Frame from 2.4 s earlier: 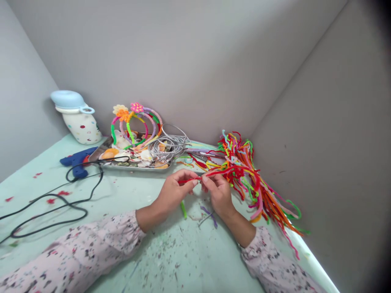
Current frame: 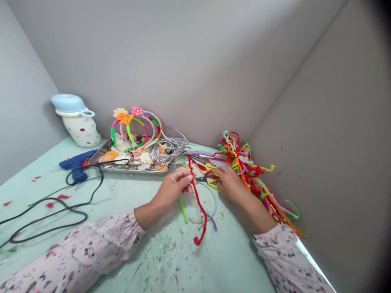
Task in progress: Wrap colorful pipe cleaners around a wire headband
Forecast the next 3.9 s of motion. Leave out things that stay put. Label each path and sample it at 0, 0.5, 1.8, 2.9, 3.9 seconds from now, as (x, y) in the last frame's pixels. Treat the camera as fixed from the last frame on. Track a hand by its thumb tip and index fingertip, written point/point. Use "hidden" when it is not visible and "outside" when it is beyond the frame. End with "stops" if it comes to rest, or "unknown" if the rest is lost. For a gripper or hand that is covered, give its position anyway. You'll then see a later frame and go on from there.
red pipe cleaner: (201, 208) (199, 210) (208, 204) (198, 204) (211, 203)
wire headband with green wrapped end: (197, 184) (197, 182) (190, 183) (187, 188) (189, 187)
scissors with yellow and red handles: (209, 178) (211, 177) (206, 185) (200, 185) (203, 186)
left hand: (196, 176)/(195, 179) (196, 177)/(194, 179) (193, 177)/(190, 174) (191, 176)/(189, 177) (190, 176)/(188, 177)
right hand: (220, 180)/(210, 171) (221, 182)/(211, 168) (209, 192)/(198, 175) (201, 190)/(195, 174) (203, 189)/(195, 184)

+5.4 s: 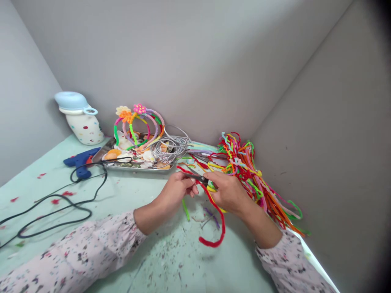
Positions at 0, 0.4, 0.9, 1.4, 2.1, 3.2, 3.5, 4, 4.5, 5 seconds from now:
red pipe cleaner: (218, 208) (217, 208) (221, 207) (221, 207) (206, 209) (198, 223) (195, 218) (184, 211) (187, 211) (200, 212)
wire headband with green wrapped end: (193, 186) (194, 186) (194, 186) (194, 186) (195, 185) (200, 187) (199, 186) (200, 185) stops
scissors with yellow and red handles: (208, 185) (208, 185) (206, 184) (205, 184) (213, 174) (224, 169) (224, 168) (223, 168) (223, 168) (220, 170)
left hand: (197, 182)/(200, 182) (196, 182)/(199, 183) (197, 181)/(199, 181) (197, 181)/(197, 181) (199, 181)/(197, 180) (208, 187)/(206, 189) (208, 187)/(207, 188) (201, 181)/(205, 188) (202, 182)/(201, 189) (205, 182)/(205, 187)
right hand: (211, 187)/(202, 180) (210, 187)/(202, 181) (208, 187)/(200, 179) (205, 187)/(199, 179) (200, 182)/(203, 169) (213, 171)/(214, 163) (214, 169)/(214, 162) (213, 170)/(213, 162) (212, 170)/(214, 160) (207, 172)/(209, 164)

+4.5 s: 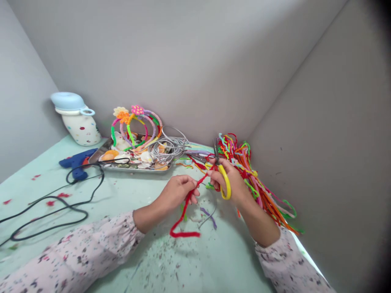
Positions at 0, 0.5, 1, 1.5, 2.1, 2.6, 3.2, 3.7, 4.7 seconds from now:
red pipe cleaner: (184, 212) (197, 212) (199, 211) (198, 209) (190, 212) (191, 209) (188, 208) (182, 213) (172, 218)
left hand: (199, 183)/(198, 190) (202, 183)/(202, 188) (202, 185)/(201, 190) (202, 187)/(200, 191) (200, 186)/(199, 190) (202, 183)/(200, 188) (199, 186)/(197, 187) (197, 184)/(196, 186) (197, 182)/(195, 182)

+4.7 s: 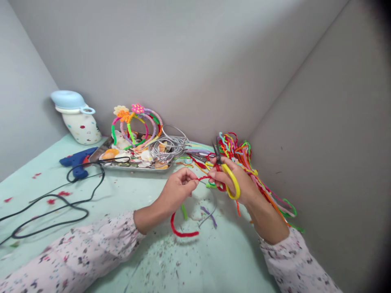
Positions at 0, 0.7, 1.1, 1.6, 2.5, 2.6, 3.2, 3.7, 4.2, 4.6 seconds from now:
red pipe cleaner: (173, 218) (182, 157) (171, 170) (175, 159) (170, 165) stops
scissors with yellow and red handles: (223, 169) (229, 167) (213, 175) (210, 176) (210, 181) stops
left hand: (198, 181)/(196, 181) (193, 173)/(195, 174) (197, 173)/(197, 178) (200, 176)/(197, 179) (190, 165)/(190, 168) (190, 165)/(190, 169) (190, 166)/(190, 170) (190, 166)/(190, 170) stops
right hand: (210, 173)/(212, 164) (216, 169)/(218, 161) (202, 180)/(204, 169) (200, 182)/(202, 170) (214, 187)/(203, 171) (213, 187)/(203, 172) (211, 188)/(202, 172) (211, 189)/(202, 173) (211, 187)/(202, 175) (212, 187)/(201, 176)

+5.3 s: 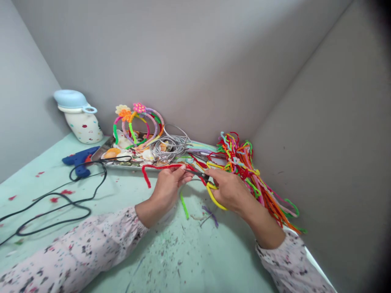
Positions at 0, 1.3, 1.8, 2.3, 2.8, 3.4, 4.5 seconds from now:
scissors with yellow and red handles: (209, 181) (208, 181) (207, 179) (209, 180) (214, 174) (211, 175) (206, 181)

